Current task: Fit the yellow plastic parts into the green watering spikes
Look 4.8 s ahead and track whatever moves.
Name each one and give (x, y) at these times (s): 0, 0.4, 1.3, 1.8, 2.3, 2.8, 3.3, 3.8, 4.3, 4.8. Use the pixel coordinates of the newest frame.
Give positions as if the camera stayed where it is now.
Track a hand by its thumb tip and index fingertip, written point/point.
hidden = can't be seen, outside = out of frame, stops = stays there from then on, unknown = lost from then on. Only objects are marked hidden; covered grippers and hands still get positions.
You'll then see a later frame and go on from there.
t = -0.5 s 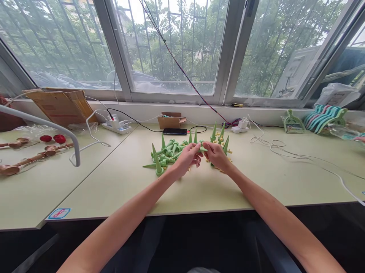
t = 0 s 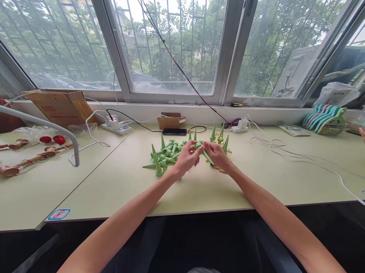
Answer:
green watering spike: (204, 152) (202, 151) (203, 151) (203, 149) (200, 147) (199, 146) (201, 144) (200, 148) stops
left hand: (204, 147)/(200, 146) (205, 149)/(201, 145) (206, 152)/(203, 145) (204, 153)/(205, 146) (202, 151)/(203, 145) (204, 149)/(201, 144) (196, 139)/(196, 144) (201, 142)/(198, 146) (204, 145)/(199, 145) (206, 149)/(200, 142)

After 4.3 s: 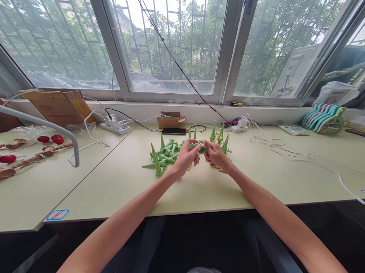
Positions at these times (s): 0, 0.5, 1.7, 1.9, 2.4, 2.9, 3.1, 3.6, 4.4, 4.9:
left hand: (203, 144)/(198, 144) (206, 149)/(200, 142) (205, 154)/(201, 141) (205, 154)/(203, 141) (202, 155)/(206, 142) (201, 154)/(207, 142) (203, 154)/(206, 142) (203, 144)/(200, 145) (203, 144)/(200, 149) (205, 147)/(199, 147)

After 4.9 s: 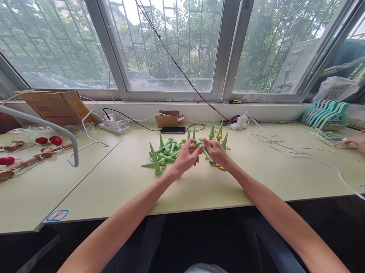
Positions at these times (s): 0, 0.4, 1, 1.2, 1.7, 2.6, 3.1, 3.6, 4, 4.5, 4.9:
left hand: (204, 146)/(198, 145) (205, 148)/(199, 145) (206, 149)/(200, 146) (204, 146)/(200, 145) (198, 140)/(198, 146) stops

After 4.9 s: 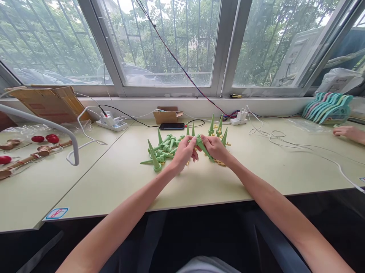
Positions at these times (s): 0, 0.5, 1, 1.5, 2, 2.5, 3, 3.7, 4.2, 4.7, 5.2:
green watering spike: (202, 146) (202, 147) (201, 147) (201, 147) (201, 147) (202, 145) (205, 147) (203, 144) (203, 145) (200, 140) (199, 138)
left hand: (198, 137)/(197, 142) (198, 137)/(196, 141) (199, 137)/(196, 140) (200, 137)/(196, 139) (204, 141)/(199, 140) (206, 149)/(204, 142) (206, 152)/(209, 144) (209, 147)/(202, 138) (202, 137)/(199, 146) (203, 140)/(199, 147) (205, 143)/(200, 147)

